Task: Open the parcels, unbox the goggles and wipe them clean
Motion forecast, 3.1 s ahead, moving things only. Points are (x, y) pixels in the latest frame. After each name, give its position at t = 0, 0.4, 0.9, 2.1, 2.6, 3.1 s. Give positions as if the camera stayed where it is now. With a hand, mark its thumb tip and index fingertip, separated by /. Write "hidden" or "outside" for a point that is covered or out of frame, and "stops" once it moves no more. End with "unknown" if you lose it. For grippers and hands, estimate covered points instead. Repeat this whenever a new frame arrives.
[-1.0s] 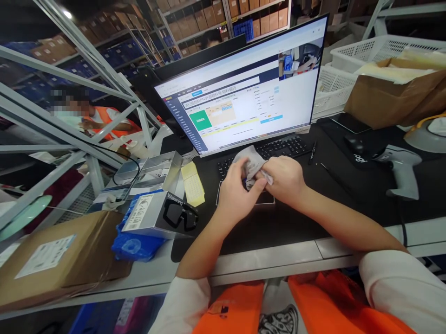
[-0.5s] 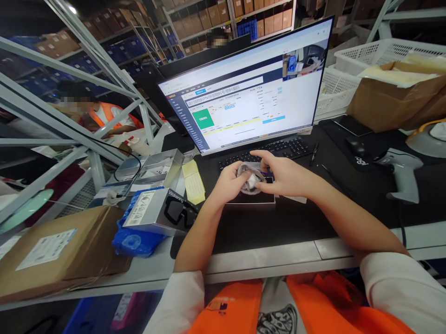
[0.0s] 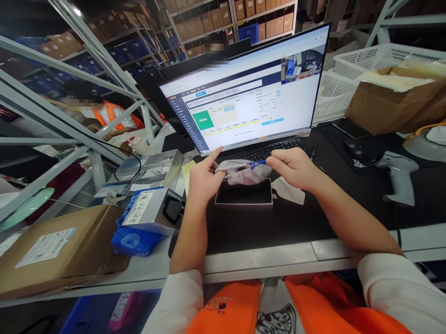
gray drawstring pouch: (244, 173) (249, 189) (225, 204) (308, 209) (303, 191) (278, 225)
black goggles case: (242, 193) (242, 193) hidden (237, 171) (257, 228) (247, 229)
left hand: (221, 170)/(222, 150) (181, 183)/(174, 176) (167, 222)/(176, 209) (214, 173)/(217, 179) (254, 247)/(245, 255) (242, 237)/(244, 218)
right hand: (264, 159)/(285, 169) (291, 135)/(305, 153) (234, 221)/(221, 187) (278, 201)/(269, 196) (314, 164)/(314, 161) (297, 236)/(293, 212)

